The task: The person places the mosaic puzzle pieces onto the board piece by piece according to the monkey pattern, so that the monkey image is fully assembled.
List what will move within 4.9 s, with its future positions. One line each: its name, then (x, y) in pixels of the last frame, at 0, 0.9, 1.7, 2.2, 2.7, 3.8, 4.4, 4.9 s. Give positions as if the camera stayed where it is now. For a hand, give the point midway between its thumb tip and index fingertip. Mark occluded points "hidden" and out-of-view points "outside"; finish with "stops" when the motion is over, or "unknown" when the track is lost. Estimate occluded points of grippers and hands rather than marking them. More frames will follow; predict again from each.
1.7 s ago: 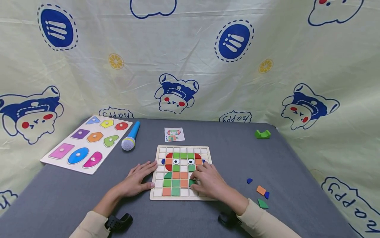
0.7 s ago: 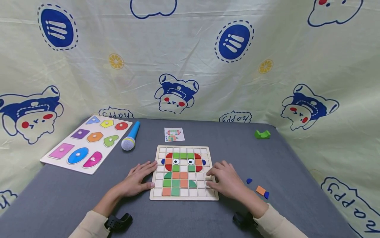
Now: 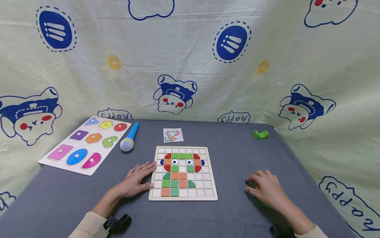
orange square tile: hidden (259, 189) (216, 188) (191, 189) (184, 192) stops
right hand: (251, 185) (263, 191) (222, 187) (198, 189) (192, 191) (213, 190) (243, 200) (258, 210)

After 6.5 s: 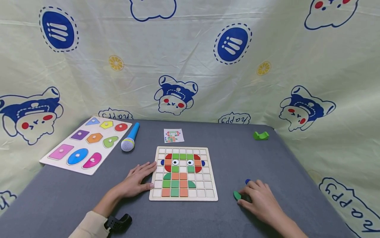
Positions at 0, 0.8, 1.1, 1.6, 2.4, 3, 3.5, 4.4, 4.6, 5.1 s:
green quarter-circle tile: (237, 196) (181, 191) (167, 191) (157, 192) stops
right hand: (243, 197) (189, 191) (176, 191) (166, 192) (167, 191) (181, 185) (228, 178) (268, 184) (270, 187) (266, 196)

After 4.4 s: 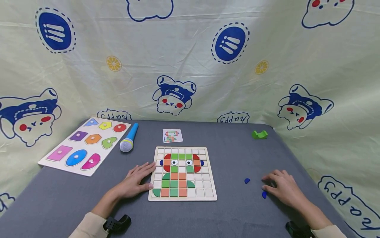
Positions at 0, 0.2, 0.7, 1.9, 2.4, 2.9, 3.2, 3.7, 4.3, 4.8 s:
blue semicircle tile: (264, 194) (264, 195) (259, 199) (204, 186) (171, 182) (159, 182) (158, 183) (157, 184) stops
right hand: (267, 183) (269, 186) (265, 195) (209, 185) (176, 181) (164, 181) (164, 182) (167, 185) (165, 185) (194, 178)

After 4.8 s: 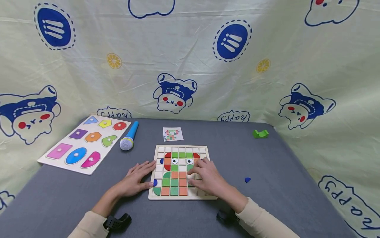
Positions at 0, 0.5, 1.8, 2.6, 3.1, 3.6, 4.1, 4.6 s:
blue semicircle tile: (248, 179) hidden (244, 183) (226, 180) (188, 177) (166, 173) (159, 173) (158, 174)
right hand: (195, 177) (234, 170) (251, 180) (231, 180) (194, 178) (172, 174) (165, 173) (167, 174)

